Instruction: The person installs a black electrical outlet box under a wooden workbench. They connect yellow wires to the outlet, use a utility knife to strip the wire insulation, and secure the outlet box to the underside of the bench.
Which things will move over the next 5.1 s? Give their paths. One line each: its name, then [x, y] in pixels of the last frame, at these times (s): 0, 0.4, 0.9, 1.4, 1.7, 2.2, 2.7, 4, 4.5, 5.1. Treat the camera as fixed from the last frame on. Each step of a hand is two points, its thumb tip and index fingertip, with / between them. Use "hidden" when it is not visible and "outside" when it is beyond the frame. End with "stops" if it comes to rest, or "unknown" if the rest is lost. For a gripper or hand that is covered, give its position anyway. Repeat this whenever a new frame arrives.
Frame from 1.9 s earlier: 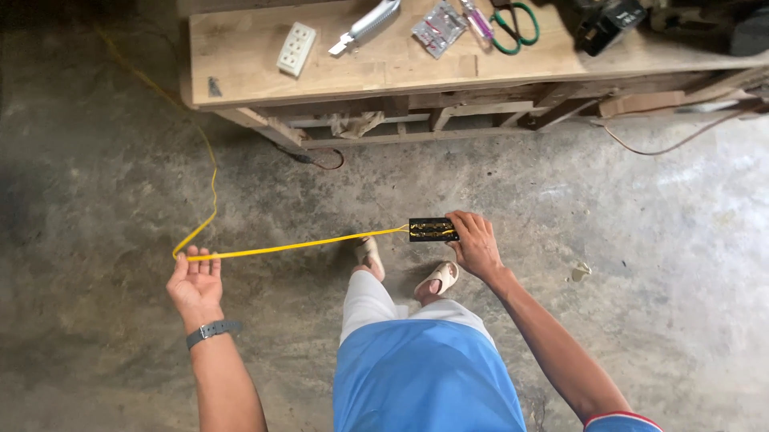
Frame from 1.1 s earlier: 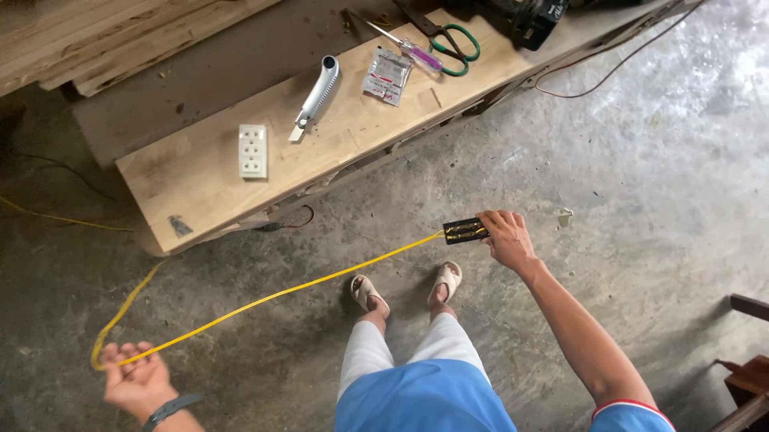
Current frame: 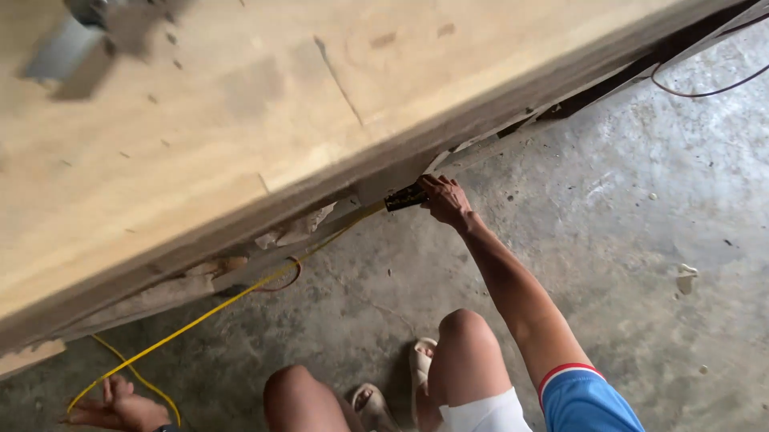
black electrical outlet box: [406, 197] [388, 194] [421, 163] [438, 155] [437, 154] [447, 147] [446, 142] [446, 141] [446, 145] [448, 150]
long yellow wire: [168, 340] [279, 314] [366, 217] outside outside outside [192, 415] [235, 373] [243, 336] [229, 302]
left hand: [112, 381]/[50, 410] [256, 307]/[249, 296] [391, 269]/[379, 243] [240, 304]/[224, 299] [205, 326]/[196, 323] [292, 356]/[280, 340] [236, 376]/[237, 377] [244, 349]/[246, 357] [246, 329]/[249, 329] [273, 307]/[260, 285]
right hand: [421, 206]/[415, 180] [399, 199]/[398, 173] [404, 178]/[432, 165] [434, 167]/[439, 159] [426, 166]/[440, 160] [437, 164]/[447, 164] [450, 151]/[455, 161] [438, 141]/[448, 150] [436, 151]/[448, 152] [429, 165]/[439, 163]

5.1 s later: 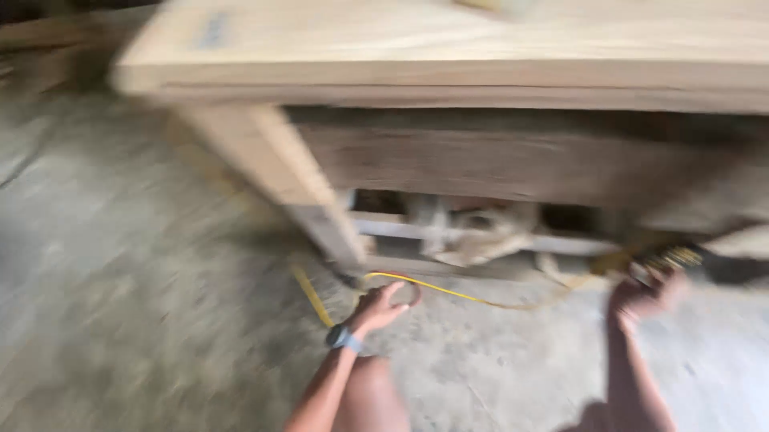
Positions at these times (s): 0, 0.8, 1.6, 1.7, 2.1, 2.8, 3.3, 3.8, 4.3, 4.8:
black electrical outlet box: [668, 259] [645, 258] [643, 256] [639, 254] [645, 257] [655, 261] [645, 258] [687, 293] outside hidden
long yellow wire: [384, 275] [432, 281] [432, 281] [432, 281] [427, 279] [431, 278] [428, 277] [452, 279] [511, 254] outside
left hand: [405, 307]/[402, 283] [451, 320]/[451, 309] [628, 265]/[625, 243] [631, 252]/[633, 232] [633, 242]/[637, 241] [656, 247]/[650, 241] [639, 255]/[640, 247] [689, 295]/[687, 288] outside unknown
right hand: [631, 266]/[649, 268] [618, 258]/[656, 258] [615, 257]/[657, 258] [616, 260]/[659, 258] [618, 259]/[664, 257] [626, 253]/[664, 257] [615, 255]/[656, 256] [639, 288]/[690, 275] outside unknown

